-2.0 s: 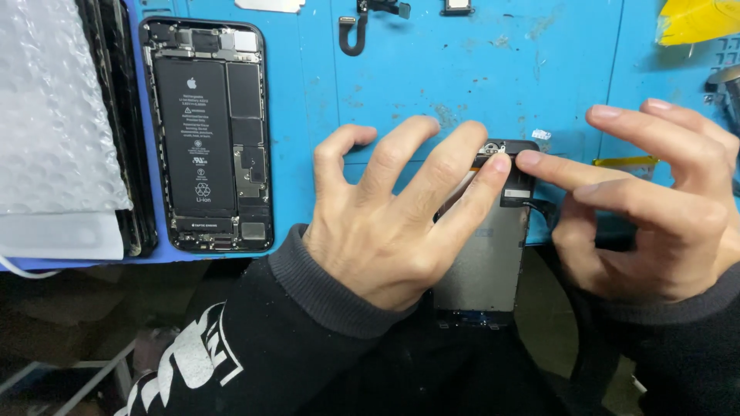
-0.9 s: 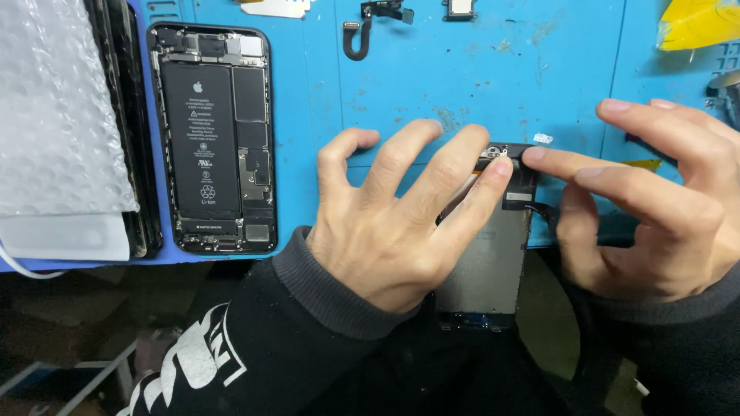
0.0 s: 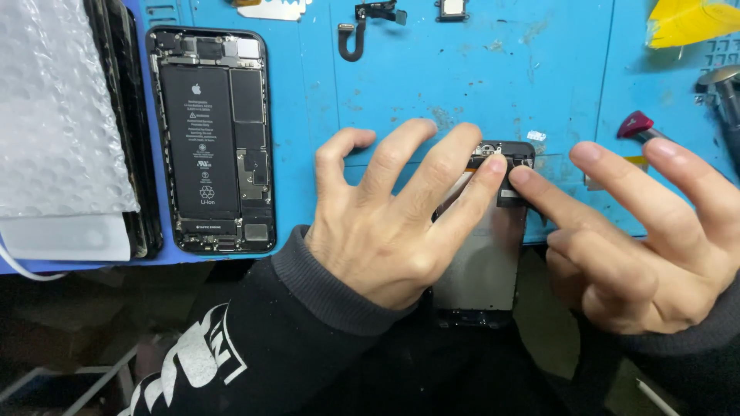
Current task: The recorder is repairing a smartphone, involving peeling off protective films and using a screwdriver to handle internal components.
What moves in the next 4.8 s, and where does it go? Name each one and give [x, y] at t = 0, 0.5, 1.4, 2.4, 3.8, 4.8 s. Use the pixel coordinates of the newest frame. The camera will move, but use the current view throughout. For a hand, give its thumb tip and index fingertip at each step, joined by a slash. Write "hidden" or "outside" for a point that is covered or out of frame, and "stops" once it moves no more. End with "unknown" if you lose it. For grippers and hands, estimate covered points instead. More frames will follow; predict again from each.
left hand: [465, 201]/[493, 157] [479, 206]/[485, 177] [470, 225]/[486, 193] [474, 208]/[494, 178] [471, 195]/[476, 183] [461, 239]/[460, 161]
right hand: [564, 239]/[556, 213] [553, 224]/[533, 195] [536, 234]/[566, 225] [582, 187]/[526, 168] [558, 195]/[522, 176] [566, 209]/[531, 189]

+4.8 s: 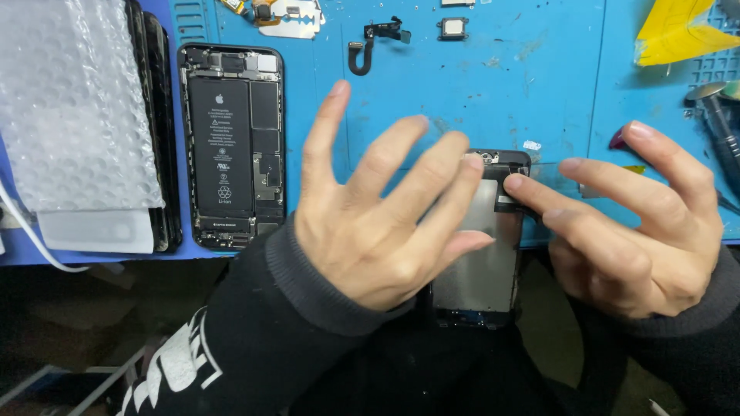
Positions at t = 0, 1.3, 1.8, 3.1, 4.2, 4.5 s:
phone display assembly with flex cables: [481, 238] [477, 235] [475, 232] [474, 240] [469, 255] [466, 260]
left hand: [461, 238]/[460, 165] [486, 256]/[467, 166] [486, 247]/[466, 162] [480, 248]/[465, 167] [397, 257]/[422, 201] [421, 262]/[450, 200]
right hand: [559, 213]/[526, 193] [490, 272]/[501, 176] [477, 266]/[490, 179] [473, 260]/[489, 185] [488, 271]/[485, 188] [483, 273]/[483, 197]

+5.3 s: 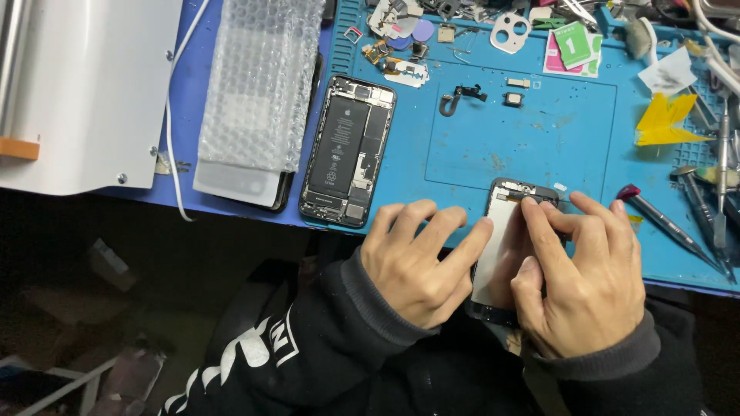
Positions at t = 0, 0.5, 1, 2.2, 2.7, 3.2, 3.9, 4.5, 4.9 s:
phone display assembly with flex cables: [513, 252] [531, 250] [527, 243] [518, 242] [518, 246] [515, 247] stops
left hand: [460, 262]/[486, 218] [491, 266]/[507, 208] [511, 251]/[525, 187] [464, 174]/[505, 71] outside outside outside unknown

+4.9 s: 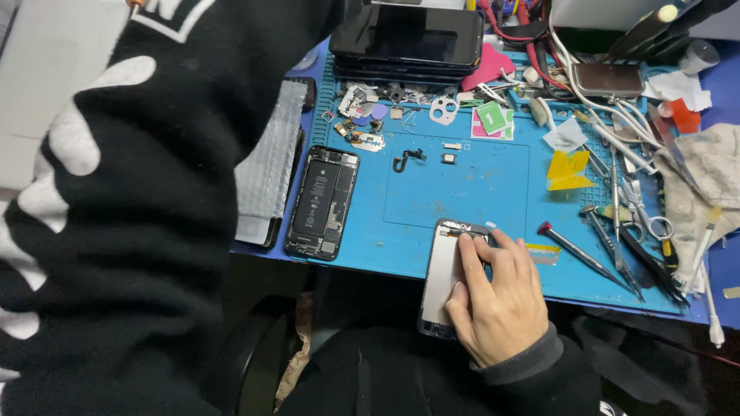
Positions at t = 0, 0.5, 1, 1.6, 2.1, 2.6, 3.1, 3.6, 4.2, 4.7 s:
metal shield plate with tape label: [401, 68] [399, 120] [387, 153] [386, 148] [389, 152] [432, 232] [436, 284] [455, 281] [422, 251] [399, 251]

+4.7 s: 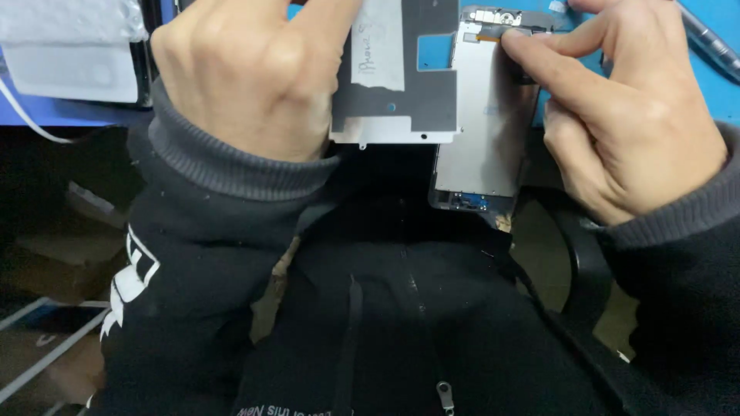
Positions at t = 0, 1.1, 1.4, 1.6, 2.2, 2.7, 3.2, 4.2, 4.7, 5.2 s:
metal shield plate with tape label: [393, 52] [523, 117] [526, 113] [520, 121] [514, 122] [516, 126] [515, 124] [517, 113] [354, 70] [362, 64]
phone display assembly with flex cables: [491, 110] [496, 106] [494, 116] [498, 120] [500, 133] [500, 133] [502, 134] [505, 127] [507, 111] [503, 113]
left hand: [288, 2]/outside [469, 51]/outside [478, 47]/outside [479, 51]/outside [460, 67]/outside [458, 73]/outside [461, 68]/outside [463, 59]/outside outside [366, 96]/[389, 18]
right hand: [574, 102]/[518, 46] [502, 149]/[525, 112] [514, 152]/[517, 111] [515, 157]/[521, 112] [517, 162]/[512, 95] [513, 159]/[515, 88] [520, 157]/[516, 87] [515, 159]/[514, 91] [525, 139]/[529, 43] [526, 137]/[529, 33]

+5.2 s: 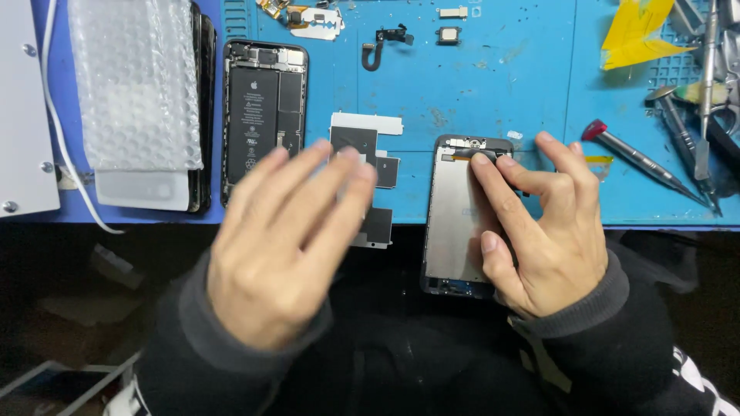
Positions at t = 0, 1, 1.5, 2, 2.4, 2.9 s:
left hand: [355, 219]/[370, 172] [544, 323]/[484, 164] [547, 307]/[485, 162] [526, 316]/[485, 163] [500, 309]/[492, 176] [468, 288]/[482, 258]
right hand: [487, 235]/[480, 162] [498, 235]/[514, 185] [582, 209]/[592, 184] [635, 176]/[649, 142] [607, 184]/[612, 148] [633, 197]/[641, 167]

